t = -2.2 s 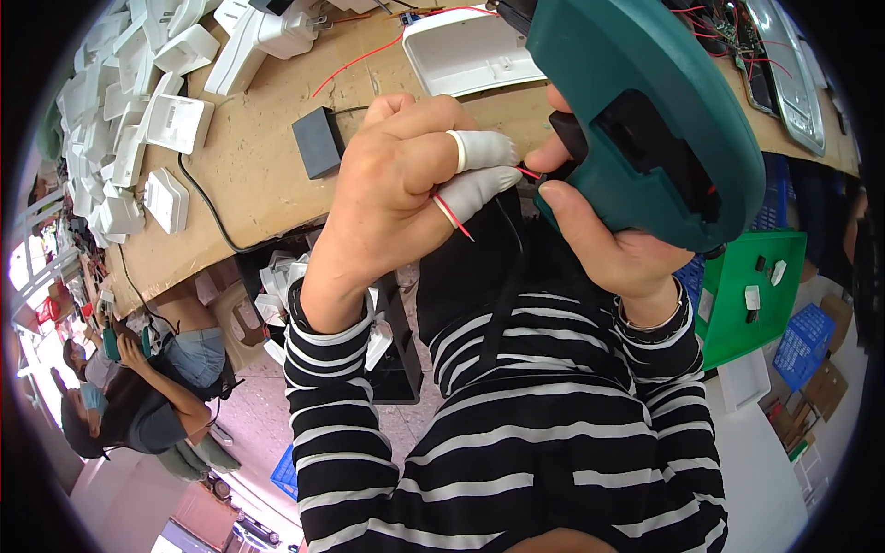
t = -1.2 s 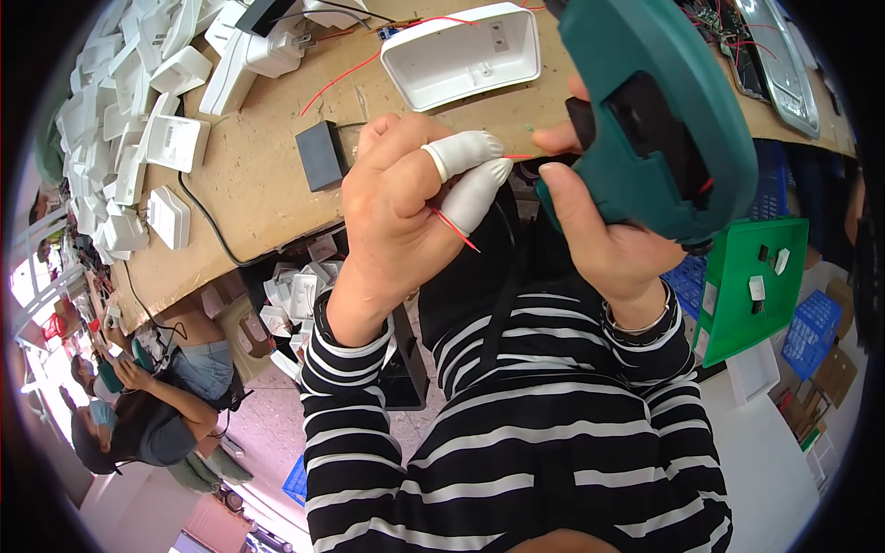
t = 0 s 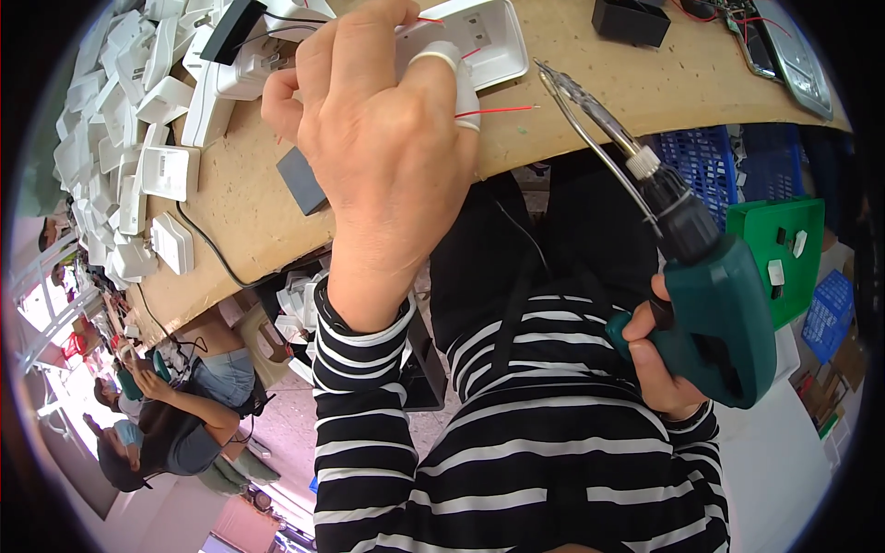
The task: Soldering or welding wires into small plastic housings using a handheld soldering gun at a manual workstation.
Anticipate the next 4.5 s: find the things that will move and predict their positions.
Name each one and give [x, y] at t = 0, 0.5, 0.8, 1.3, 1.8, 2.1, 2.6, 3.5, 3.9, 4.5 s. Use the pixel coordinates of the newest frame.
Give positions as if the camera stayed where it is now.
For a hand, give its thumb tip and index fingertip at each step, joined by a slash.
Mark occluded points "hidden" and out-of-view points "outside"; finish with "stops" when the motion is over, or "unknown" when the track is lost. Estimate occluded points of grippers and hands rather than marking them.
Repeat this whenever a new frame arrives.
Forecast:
green soldering gun: [708, 283] [683, 248] [678, 228] [678, 208] [673, 202] [675, 198] [674, 199] [679, 206] [695, 236] [735, 254]
right hand: [639, 332]/[678, 287] [619, 321]/[648, 253] [614, 311]/[647, 230] [612, 301]/[648, 215] [611, 291]/[647, 210] [609, 295]/[637, 230] [608, 302]/[633, 234] [614, 302]/[652, 220] [627, 320]/[672, 233] [667, 315]/[726, 236]

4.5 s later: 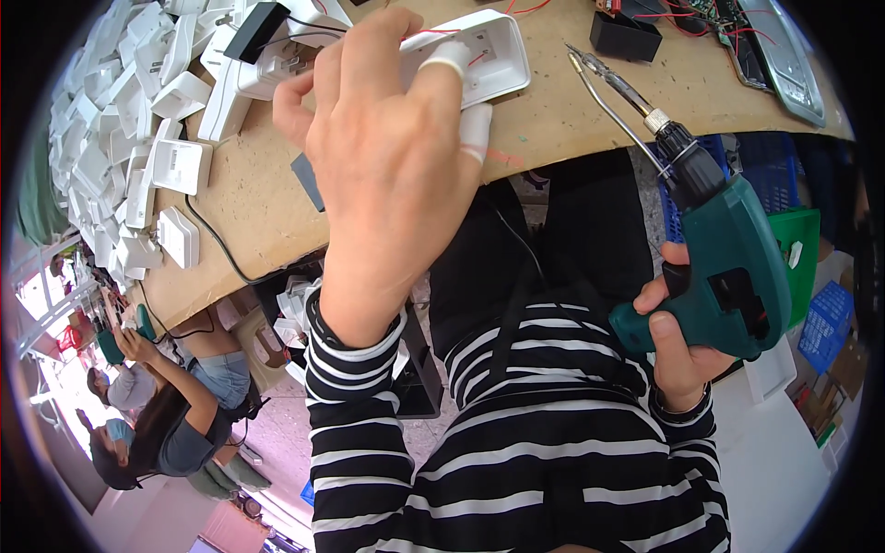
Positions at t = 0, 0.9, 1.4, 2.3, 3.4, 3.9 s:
green soldering gun: [722, 249] [730, 247] [734, 252] [693, 238] [687, 200] [680, 187]
white plastic housing: [473, 59] [448, 62] [448, 62] [475, 51] stops
black box with circuit board and red wires: [308, 180] [310, 175] [309, 177] [318, 170] stops
left hand: [462, 110]/[448, 69] [459, 184]/[480, 158] [471, 112]/[467, 89] [452, 66]/[449, 51] stops
right hand: [658, 310]/[712, 233] [665, 311]/[722, 236] [663, 319]/[722, 242] [623, 322]/[672, 235] [624, 287]/[660, 196] [622, 274]/[654, 187]

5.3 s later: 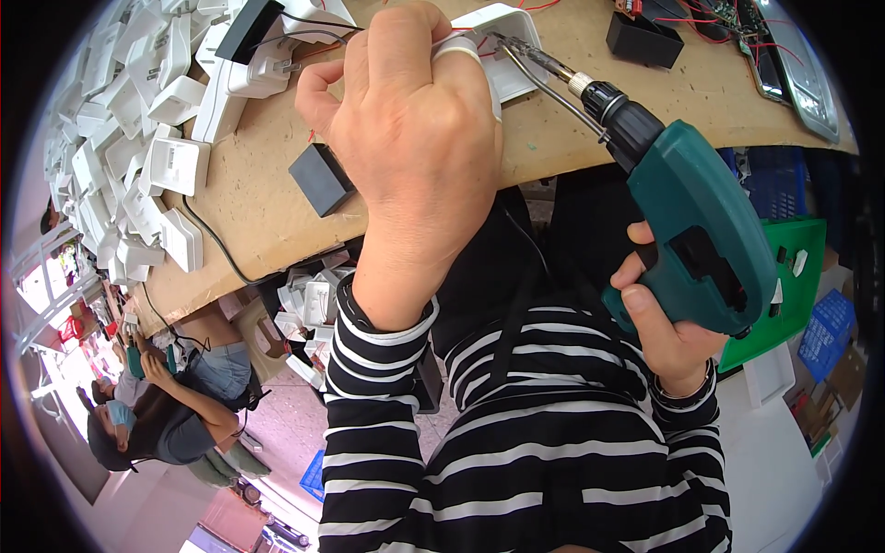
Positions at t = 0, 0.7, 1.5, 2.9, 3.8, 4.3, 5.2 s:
green soldering gun: [691, 207] [682, 203] [714, 250] [758, 282] [772, 259] [788, 279] [787, 230]
white plastic housing: [489, 54] [481, 55] [486, 55] [296, 320] hidden hidden hidden
white plastic housing: hidden hidden hidden hidden [268, 122] [544, 57] [561, 72]
black box with circuit board and red wires: [249, 30] [249, 30] [249, 30] [249, 30] [249, 30] [249, 30] [225, 160]
left hand: [470, 63]/[465, 52] [465, 65]/[460, 54] [463, 63]/[456, 52] [280, 333]/[265, 304] [300, 174]/[281, 160] [507, 119]/[513, 98] [359, 139]/[365, 116]
right hand: [622, 298]/[654, 220] [619, 290]/[658, 208] [643, 322]/[689, 241] [688, 338]/[754, 262] [705, 313]/[769, 239] [724, 329]/[783, 261] [725, 305]/[766, 205]

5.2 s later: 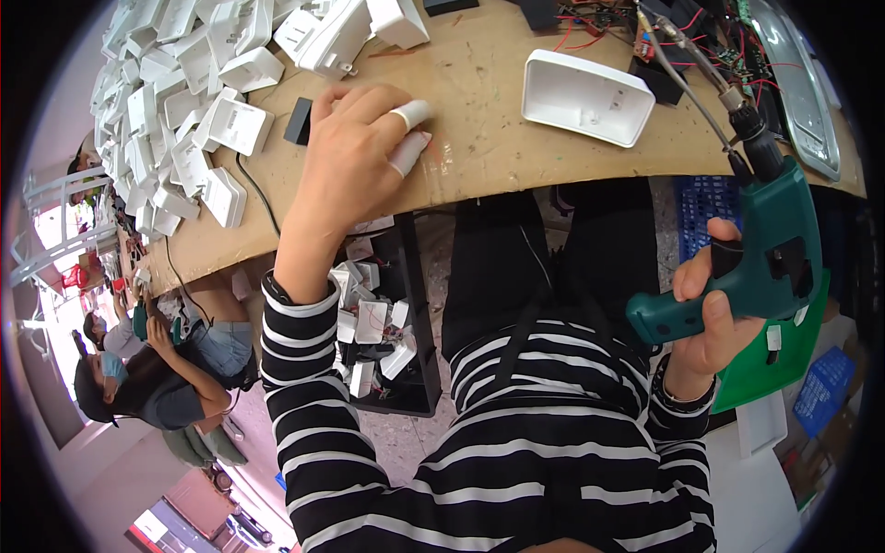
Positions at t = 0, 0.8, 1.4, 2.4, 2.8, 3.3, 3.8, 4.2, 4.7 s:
green soldering gun: [767, 228] [743, 178] [679, 122] [690, 159] [680, 163] [759, 292] [691, 312] [688, 287] [689, 263]
white plastic housing: [588, 98] [588, 98] [564, 97] [547, 95] [547, 95] [562, 94] [569, 88] stops
black box with circuit board and red wires: [300, 122] [311, 127] [364, 130] [394, 137] [395, 140] [392, 139] [410, 134] stops
left hand: [419, 131]/[427, 112] [451, 159]/[463, 139] [522, 161]/[530, 138] [546, 185]/[553, 166] [542, 193]/[550, 176] [535, 136]/[531, 133] [557, 103]/[546, 90] stops
right hand: [714, 290]/[750, 211] [698, 240]/[727, 160] [650, 162]/[670, 97] [608, 199]/[635, 136] [606, 189]/[621, 156] [678, 323]/[734, 269] [631, 350]/[657, 295] [626, 334]/[661, 273] [625, 323]/[659, 253]

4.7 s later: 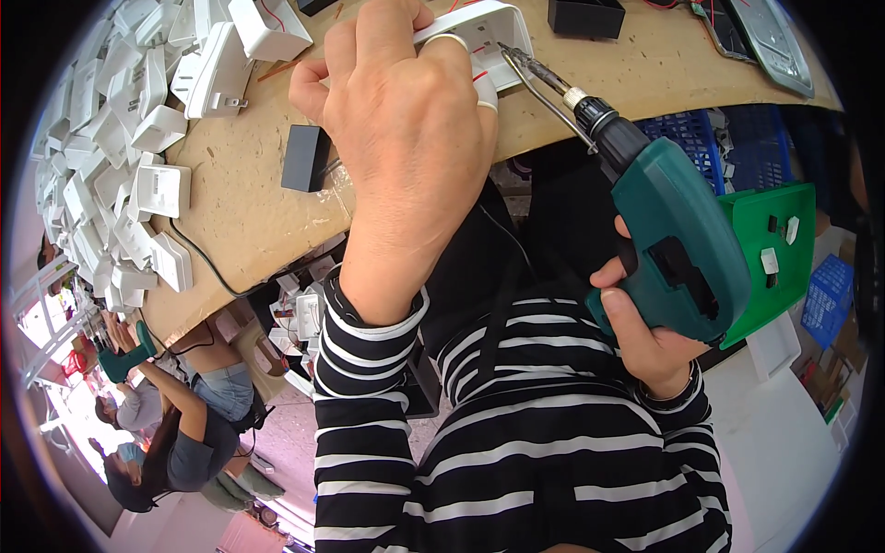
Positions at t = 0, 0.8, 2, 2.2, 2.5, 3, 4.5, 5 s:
green soldering gun: [669, 224] [666, 205] [675, 204] [674, 204] [671, 199] [685, 206] [729, 238] [731, 231]
white plastic housing: [480, 47] [481, 46] [480, 45] [479, 46] [479, 46] [478, 44] [448, 55] [448, 55]
left hand: [468, 66]/[449, 59] [464, 67]/[441, 62] [471, 63]/[446, 56] [471, 63]/[448, 54] [467, 67]/[443, 56] [461, 65]/[444, 60] [458, 150]/[454, 132] [467, 132]/[457, 104]
right hand: [606, 302]/[630, 221] [609, 290]/[637, 215] [612, 292]/[636, 227] [611, 290]/[639, 222] [608, 289]/[637, 216] [622, 295]/[656, 217] [659, 307]/[713, 228] [655, 304]/[710, 218]

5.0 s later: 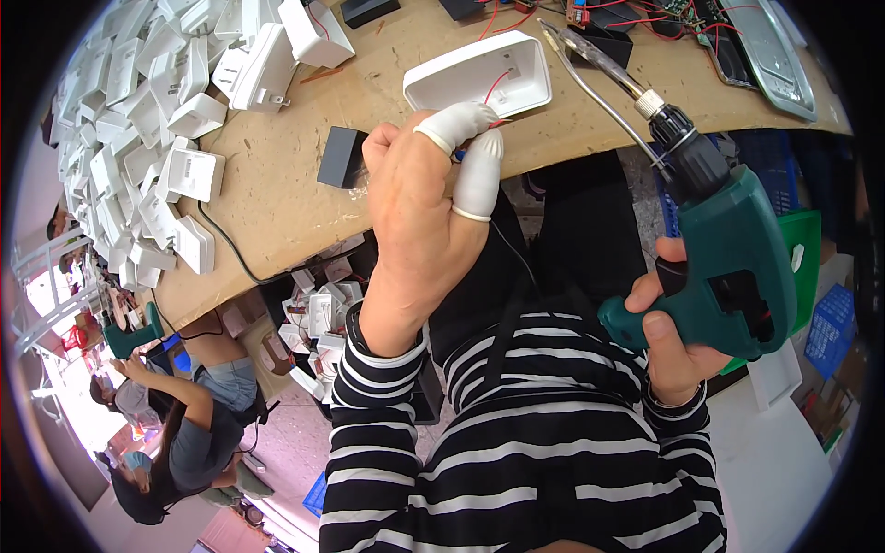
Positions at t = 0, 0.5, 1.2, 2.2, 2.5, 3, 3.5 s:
green soldering gun: [722, 242] [737, 194] [685, 116] [707, 296] [678, 282] [665, 238] [669, 212]
white plastic housing: [478, 79] [478, 79] [478, 79] [504, 71] stops
left hand: [490, 147]/[483, 122] [496, 139]/[492, 117] [503, 168]/[524, 143] [474, 87]/[469, 83] [478, 79]/[471, 69] [492, 77]/[482, 69] [485, 79]/[477, 72]
right hand: [652, 309]/[703, 231] [627, 254]/[676, 171] [593, 157]/[607, 111] [647, 317]/[664, 275] [622, 307]/[631, 292] [614, 283]/[620, 267] [617, 282]/[637, 206]

